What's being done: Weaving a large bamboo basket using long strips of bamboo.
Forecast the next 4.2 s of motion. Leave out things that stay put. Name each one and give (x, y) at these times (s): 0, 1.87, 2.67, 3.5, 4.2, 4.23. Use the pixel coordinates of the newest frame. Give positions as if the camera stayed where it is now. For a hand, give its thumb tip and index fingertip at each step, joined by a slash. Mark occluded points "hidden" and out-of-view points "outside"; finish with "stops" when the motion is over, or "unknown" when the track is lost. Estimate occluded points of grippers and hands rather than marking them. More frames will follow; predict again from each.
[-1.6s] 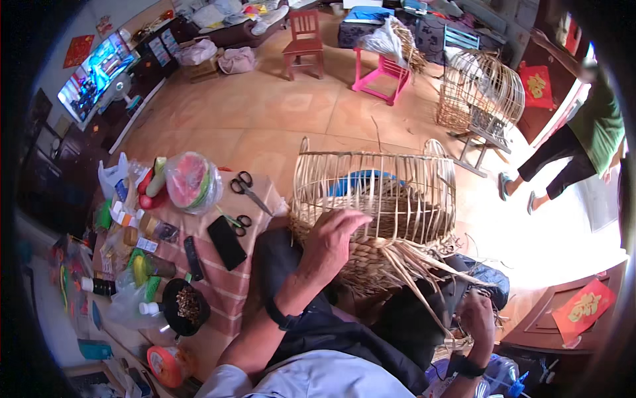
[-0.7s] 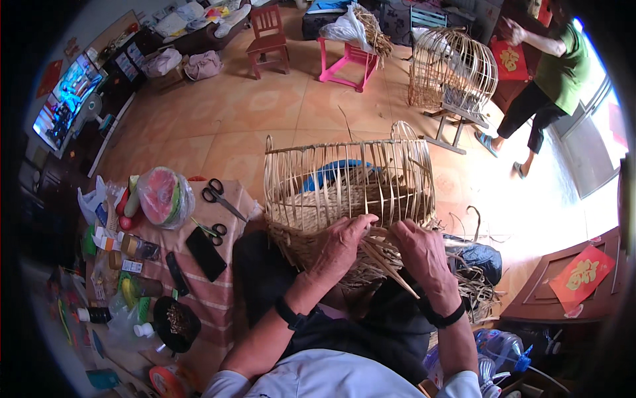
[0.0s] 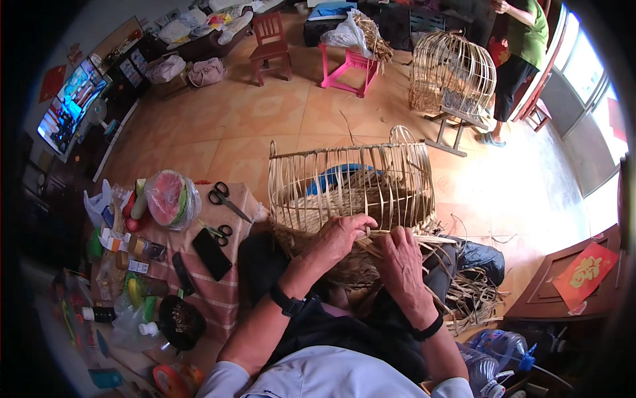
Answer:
large partly woven bamboo basket: (352, 209) (339, 205) (347, 203) (352, 203) stops
bunch of long weaving strips: (388, 237) (401, 223) (410, 199) (397, 211) (389, 207) (393, 207)
left hand: (364, 231)/(373, 224) (371, 235)/(366, 227) (385, 243)/(379, 217) (378, 243)/(376, 233) (385, 235)/(380, 231) (387, 235)/(382, 232)
right hand: (378, 253)/(383, 240) (493, 233)/(483, 225) (406, 201)/(408, 198) (391, 220)/(390, 217) (416, 220)/(421, 213) (419, 216)/(422, 210)

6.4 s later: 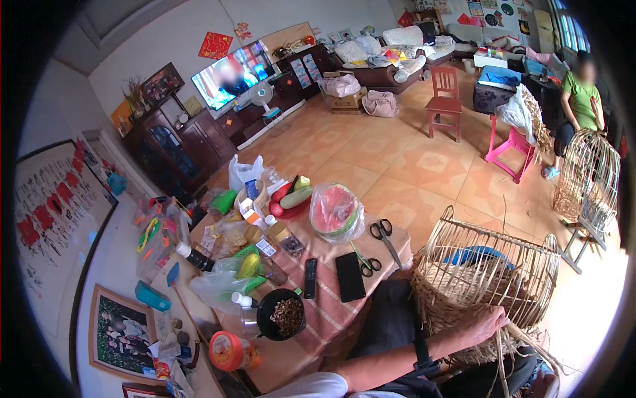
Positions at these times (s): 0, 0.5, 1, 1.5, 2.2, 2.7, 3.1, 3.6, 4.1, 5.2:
bunch of long weaving strips: (517, 336) (502, 328) (483, 330) (488, 324) (491, 338) (494, 330) (493, 331) (487, 341) (499, 330) (519, 283)
left hand: (503, 321)/(499, 317) (498, 322)/(495, 318) (480, 327)/(480, 321) (484, 315)/(480, 309) (466, 314)/(482, 304) (469, 301)/(488, 298) (448, 293)/(467, 279) (466, 326)/(485, 313) (476, 319)/(479, 312) (487, 338)/(492, 300)

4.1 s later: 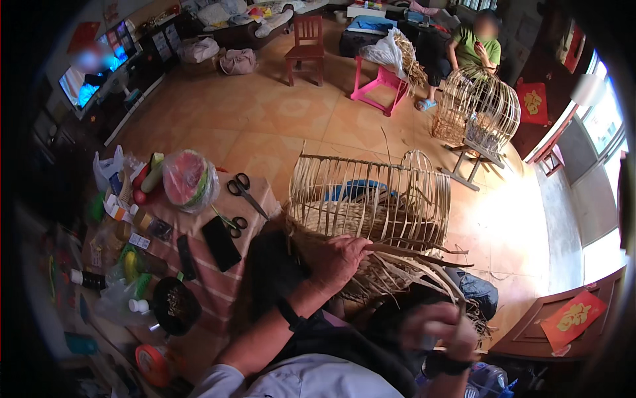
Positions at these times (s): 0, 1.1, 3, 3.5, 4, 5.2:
bunch of long weaving strips: (399, 259) (407, 207) (377, 225) (380, 230) (384, 237) (409, 269)
left hand: (369, 253)/(369, 245) (391, 268)/(381, 230) (379, 258)/(379, 250) (385, 253)/(383, 248) (384, 247)/(378, 247) (376, 251)/(383, 241)
right hand: (456, 309)/(432, 310) (393, 216)/(396, 217) (401, 240)/(405, 233) (408, 256)/(420, 258) (394, 260)/(403, 252) (494, 289)/(490, 281)

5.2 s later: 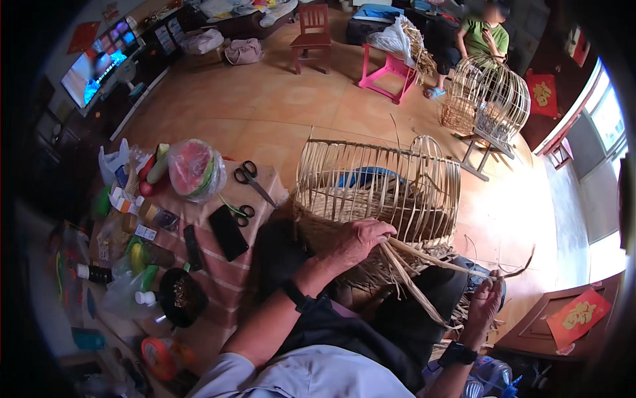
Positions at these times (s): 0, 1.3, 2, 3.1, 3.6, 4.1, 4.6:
bunch of long weaving strips: (417, 259) (419, 241) (438, 206) (384, 209) (392, 216) (392, 217) (405, 239)
left hand: (384, 239)/(391, 230) (388, 242)/(387, 230) (387, 249)/(393, 228) (384, 244)/(392, 233) (398, 241)/(396, 236) (392, 233)/(389, 229) (382, 242)/(391, 225)
right hand: (503, 280)/(499, 272) (509, 258)/(501, 250) (425, 207)/(427, 204) (401, 230)/(405, 214) (419, 238)/(424, 236) (406, 234)/(415, 230) (415, 249)/(419, 253)

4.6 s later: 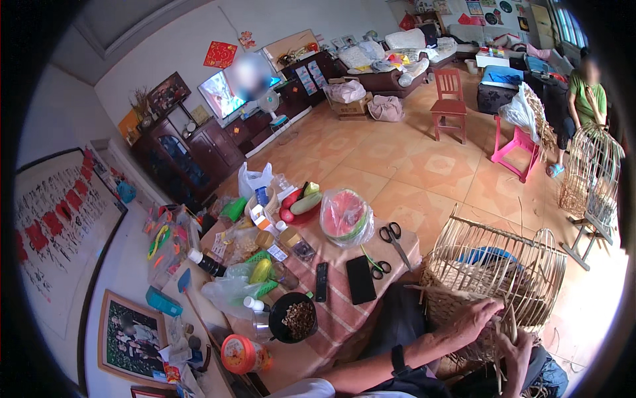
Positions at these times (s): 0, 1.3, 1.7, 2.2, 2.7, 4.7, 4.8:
bunch of long weaving strips: (507, 320) (509, 336) (508, 327) (527, 311) (534, 300) (514, 289) (515, 291)
left hand: (488, 320)/(500, 306) (485, 326)/(507, 310) (490, 328)/(501, 315) (495, 317)/(497, 310) (496, 331)/(509, 309) (510, 316)/(508, 313) (509, 317)/(507, 314)
right hand: (511, 332)/(513, 336) (484, 359)/(498, 347) (518, 334)/(506, 334) (519, 336)/(523, 326) (522, 304)/(526, 301) (540, 308)/(540, 305) (533, 309)/(534, 304)

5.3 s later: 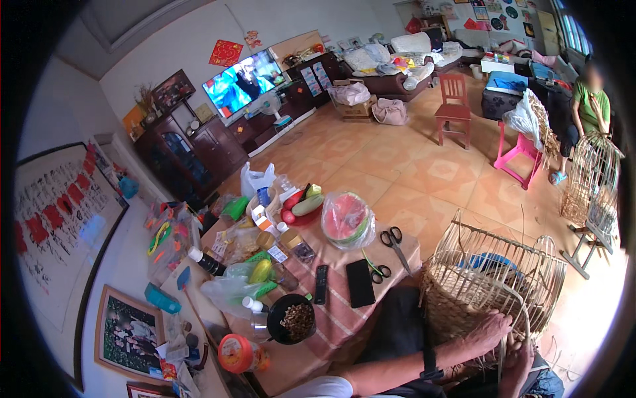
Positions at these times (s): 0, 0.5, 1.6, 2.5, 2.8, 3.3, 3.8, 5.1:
bunch of long weaving strips: (519, 310) (519, 312) (491, 321) (488, 337) (476, 334) (488, 330) (508, 303) (484, 309)
left hand: (506, 329)/(503, 326) (511, 326)/(502, 326) (476, 315)/(476, 308) (472, 308)/(480, 304) (473, 308)/(483, 304) (468, 323)/(480, 311) (475, 318)/(477, 309) (483, 341)/(489, 311)
right hand: (527, 336)/(522, 341) (537, 320)/(540, 314) (493, 330)/(493, 330) (501, 372)/(507, 368) (446, 364)/(458, 363) (510, 339)/(492, 347) (499, 305)/(500, 301) (497, 309)/(498, 302)

